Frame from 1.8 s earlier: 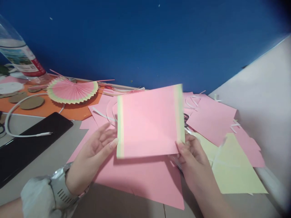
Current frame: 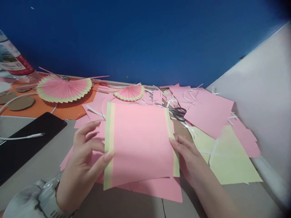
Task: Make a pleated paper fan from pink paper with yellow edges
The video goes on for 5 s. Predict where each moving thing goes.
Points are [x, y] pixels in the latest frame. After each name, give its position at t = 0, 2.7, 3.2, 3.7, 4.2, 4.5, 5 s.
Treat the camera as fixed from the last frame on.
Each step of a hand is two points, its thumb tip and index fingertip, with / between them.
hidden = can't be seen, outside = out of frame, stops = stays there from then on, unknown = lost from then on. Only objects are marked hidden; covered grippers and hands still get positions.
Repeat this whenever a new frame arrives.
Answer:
pink paper sheet with yellow edges: [141, 143] [144, 149] [141, 150] [148, 184] [133, 186] [133, 184] [127, 181]
left hand: [109, 148]/[107, 156] [111, 139]/[109, 153] [114, 139]/[111, 150] [130, 173]/[135, 154] [122, 153]/[119, 144] [126, 152]/[125, 149] [120, 144]/[120, 149]
right hand: [169, 139]/[171, 146] [171, 142]/[166, 139] [181, 139]/[173, 128] [175, 167]/[143, 151] [135, 151]/[130, 149] [135, 143]/[141, 146] [134, 140]/[141, 148]

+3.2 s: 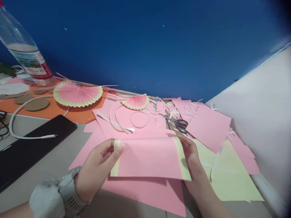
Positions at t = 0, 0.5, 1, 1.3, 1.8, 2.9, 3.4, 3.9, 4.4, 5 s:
pink paper sheet with yellow edges: [149, 157] [156, 191] [142, 193] [140, 192] [135, 188] [136, 189] [136, 190] [135, 190] [136, 189] [138, 196]
left hand: [124, 145]/[120, 156] [138, 180]/[142, 162] [131, 159]/[127, 151] [134, 159]/[132, 156] [129, 150]/[127, 156] [128, 147]/[130, 149] [127, 147]/[131, 150] [127, 149]/[130, 150] [126, 148]/[126, 152] [130, 155]/[132, 158]
right hand: [186, 150]/[178, 139] [183, 176]/[150, 159] [146, 158]/[138, 156] [143, 151]/[147, 154] [141, 148]/[147, 156] [144, 147]/[149, 155] [144, 147]/[149, 155] [143, 149]/[150, 157] [148, 143]/[153, 156] [137, 157]/[141, 162]

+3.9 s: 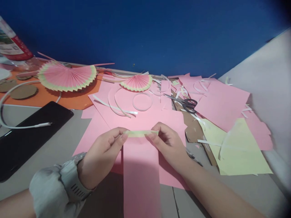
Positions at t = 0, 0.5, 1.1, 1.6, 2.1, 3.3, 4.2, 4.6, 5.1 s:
pink paper sheet with yellow edges: [141, 173] [142, 172] [144, 178] [146, 180] [142, 174] [142, 169] [141, 160] [144, 146] [145, 150]
left hand: [129, 133]/[133, 134] [129, 132]/[129, 136] [134, 139]/[135, 142] [138, 143]/[137, 144] [132, 136]/[130, 143] [124, 130]/[124, 135] [125, 128]/[126, 130] [137, 145]/[124, 155] [138, 143]/[126, 154]
right hand: [148, 132]/[155, 140] [152, 126]/[159, 139] [142, 140]/[145, 146] [143, 140]/[149, 147] [148, 133]/[155, 143] [151, 132]/[164, 143] [150, 132]/[163, 143] [158, 126]/[163, 140] [157, 125]/[160, 138]

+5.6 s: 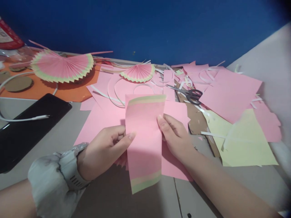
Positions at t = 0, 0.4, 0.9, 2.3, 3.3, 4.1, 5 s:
pink paper sheet with yellow edges: [145, 142] [141, 132] [138, 128] [128, 111] [131, 104] [118, 95] [131, 135]
left hand: [138, 140]/[129, 150] [132, 128]/[125, 144] [126, 125]/[119, 142] [119, 115]/[113, 137] [136, 129]/[129, 144] [138, 134]/[133, 154] [131, 132]/[134, 136]
right hand: [158, 117]/[162, 132] [155, 120]/[162, 134] [154, 122]/[165, 136] [151, 123]/[157, 131] [155, 120]/[157, 128] [153, 122]/[157, 129] [146, 134]/[159, 146]

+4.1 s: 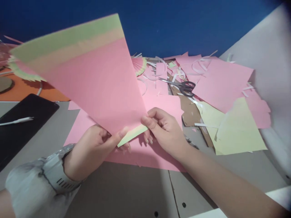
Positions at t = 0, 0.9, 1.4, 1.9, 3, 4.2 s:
pink paper sheet with yellow edges: [104, 91] [121, 132] [124, 145] [134, 158] [132, 161] [125, 135]
left hand: [128, 131]/[126, 151] [120, 129]/[124, 133] [121, 131]/[105, 150] [129, 139]/[118, 156] [122, 130]/[130, 123] [127, 135]/[116, 156]
right hand: [143, 116]/[147, 124] [136, 130]/[150, 141] [137, 131]/[155, 139] [140, 126]/[154, 138] [138, 127]/[155, 136] [143, 120]/[157, 133]

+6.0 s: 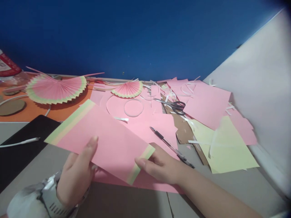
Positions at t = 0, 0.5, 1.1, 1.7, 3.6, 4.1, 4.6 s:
pink paper sheet with yellow edges: [105, 142] [109, 148] [111, 153] [120, 164] [143, 151] [148, 148] [145, 146]
left hand: [102, 151]/[101, 147] [100, 129]/[112, 129] [107, 139]/[111, 124] [118, 150]/[120, 141] [135, 127]/[138, 119] [134, 125]/[136, 128] [133, 128]/[135, 137]
right hand: [135, 160]/[134, 175] [138, 166]/[118, 141] [130, 175]/[112, 153] [129, 180]/[120, 140] [141, 144]/[127, 132] [153, 128]/[128, 135] [146, 127]/[135, 121]

